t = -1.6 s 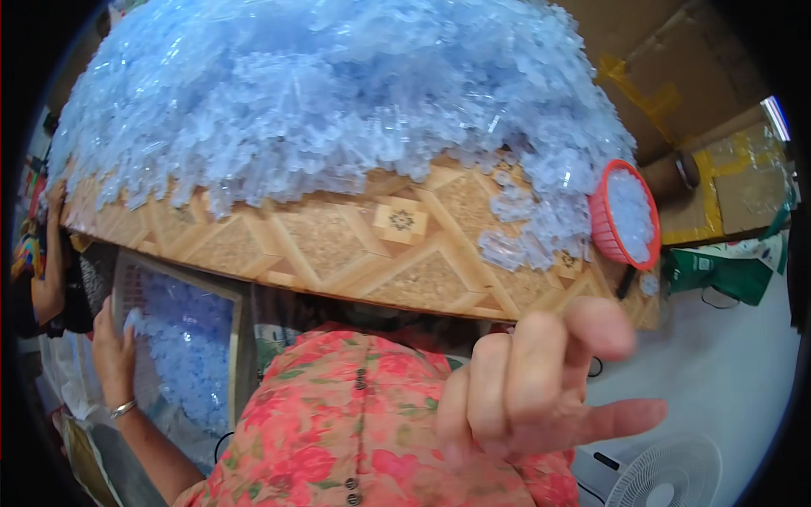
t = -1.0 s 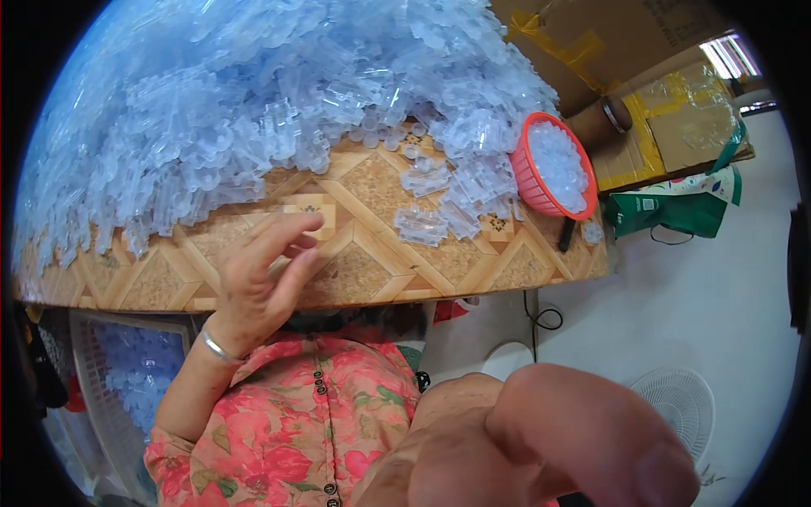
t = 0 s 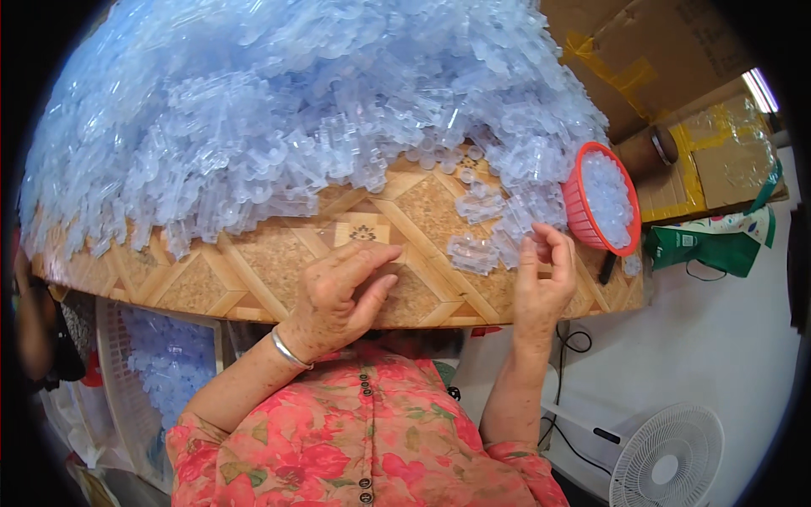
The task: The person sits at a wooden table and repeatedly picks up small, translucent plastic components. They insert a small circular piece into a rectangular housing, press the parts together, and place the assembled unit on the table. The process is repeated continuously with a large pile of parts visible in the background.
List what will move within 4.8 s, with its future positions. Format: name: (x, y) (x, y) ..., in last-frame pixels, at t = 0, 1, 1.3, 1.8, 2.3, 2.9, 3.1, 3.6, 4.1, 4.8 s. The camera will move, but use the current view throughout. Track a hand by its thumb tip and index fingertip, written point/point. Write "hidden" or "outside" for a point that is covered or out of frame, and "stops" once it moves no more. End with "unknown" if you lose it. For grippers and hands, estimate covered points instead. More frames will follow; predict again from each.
translucent rectangular plastic housing: (473, 253) (412, 264) (411, 264) (413, 263) (411, 265) (408, 265) (406, 264) (403, 267) (411, 270) (408, 261)
translucent rectangular plastic housing: hidden hidden hidden hidden (437, 210) (458, 256) (443, 251) (444, 251) (428, 270) (416, 261)
left hand: (385, 275)/(394, 251) (396, 289)/(401, 230) (396, 287)/(400, 231) (394, 283)/(398, 231) (396, 283)/(400, 234) (395, 286)/(397, 237) (395, 287)/(395, 239) (396, 286)/(396, 238) (395, 290)/(402, 239) (393, 295)/(394, 243)
right hand: (522, 243)/(534, 228) (457, 262)/(463, 244) (468, 241)/(474, 224) (379, 181)/(400, 172) (461, 210)/(469, 214) (468, 266)/(483, 263) (421, 300)/(439, 272) (418, 264)/(464, 218) (398, 295)/(446, 235) (385, 289)/(435, 221)

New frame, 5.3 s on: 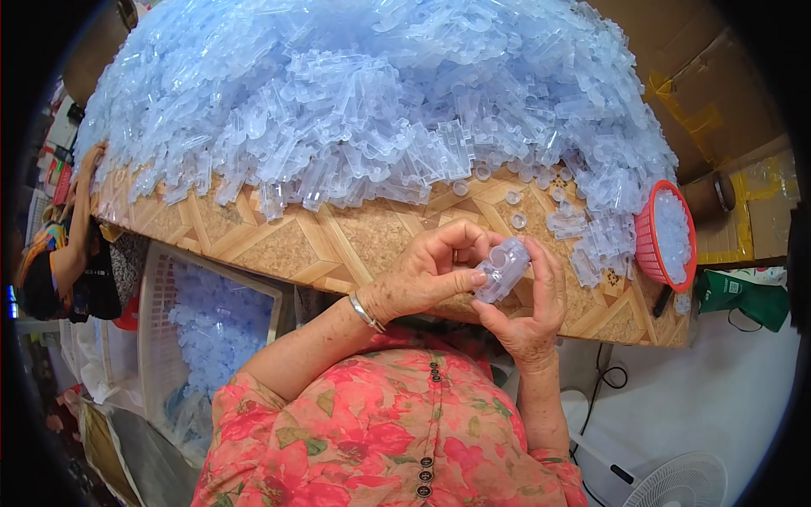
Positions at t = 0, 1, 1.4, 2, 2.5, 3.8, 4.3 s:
left hand: (483, 274)/(480, 262) (483, 291)/(508, 242) (485, 290)/(509, 242) (483, 291)/(508, 240) (485, 294)/(512, 245) (486, 284)/(512, 239) (489, 288)/(512, 241)

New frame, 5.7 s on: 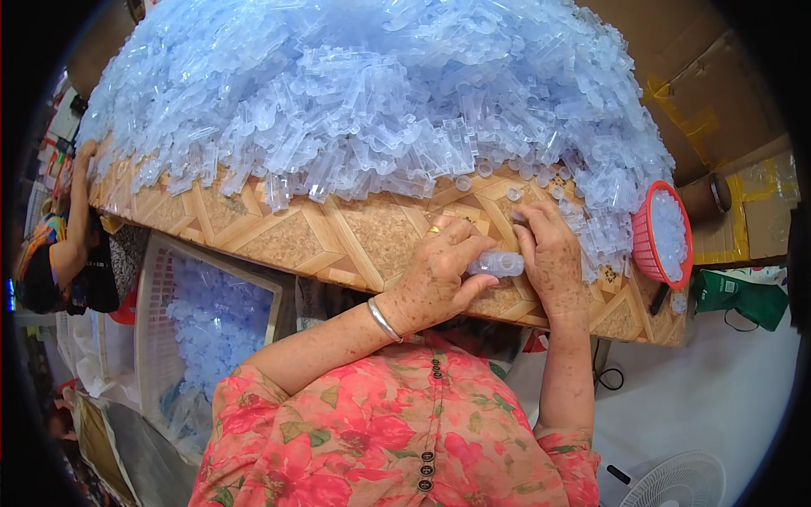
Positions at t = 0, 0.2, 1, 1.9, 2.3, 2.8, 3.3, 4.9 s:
translucent rectangular plastic housing: (495, 264) (496, 264) (493, 265) (492, 261) (495, 261) (502, 271) (467, 259) hidden
translucent rectangular plastic housing: (498, 265) (498, 265) (495, 266) (494, 263) (495, 261) (502, 271) (469, 261) hidden
small round plastic cap: (517, 215) (527, 246) (497, 261) hidden hidden hidden hidden hidden
left hand: (489, 282)/(492, 246) (489, 283)/(493, 246) (486, 280)/(491, 247) (493, 276)/(491, 237) (505, 265)/(513, 250) (505, 271)/(509, 256) (452, 247)/(459, 234) (473, 279)/(494, 232)
right hand: (521, 228)/(520, 208) (531, 253)/(531, 242) (511, 279)/(515, 257) (516, 262)/(516, 247) (512, 254)/(498, 256) (508, 260)/(501, 263) (511, 253)/(502, 245) (525, 261)/(522, 253)

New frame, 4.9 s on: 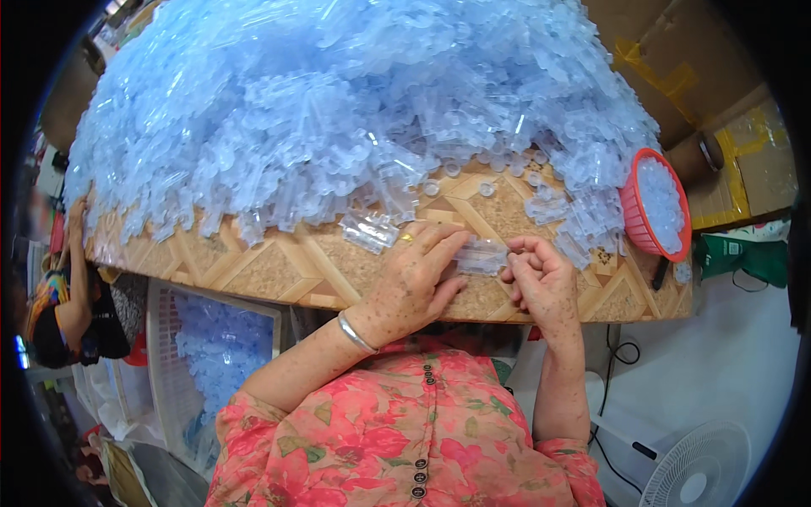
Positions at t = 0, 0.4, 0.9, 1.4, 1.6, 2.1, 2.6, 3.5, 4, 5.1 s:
translucent rectangular plastic housing: (482, 257) (478, 257) (478, 256) (478, 256) (478, 255) (478, 255) (478, 254) hidden hidden (461, 248)
translucent rectangular plastic housing: (573, 250) (573, 250) (562, 253) (533, 268) (523, 266) (565, 254) (568, 239) hidden hidden hidden
translucent rectangular plastic housing: (370, 232) (370, 232) (370, 232) (370, 232) (370, 232) (370, 232) (370, 232) (373, 228) (400, 222) (498, 271)
left hand: (457, 282)/(469, 232) (452, 284)/(466, 235) (451, 281)/(467, 234) (452, 279)/(463, 230) (452, 280)/(462, 231) (450, 281)/(460, 234) (451, 278)/(461, 231) (484, 292)/(484, 252) (482, 284)/(482, 253) (443, 271)/(447, 241)
right hand: (510, 255)/(506, 247) (577, 262)/(590, 251) (561, 276)/(582, 260) (524, 301)/(538, 272) (516, 294)/(545, 242) (600, 257)/(571, 241) (597, 265)/(594, 240) (395, 245)/(410, 217) (429, 246)/(441, 210) (484, 297)/(512, 238)

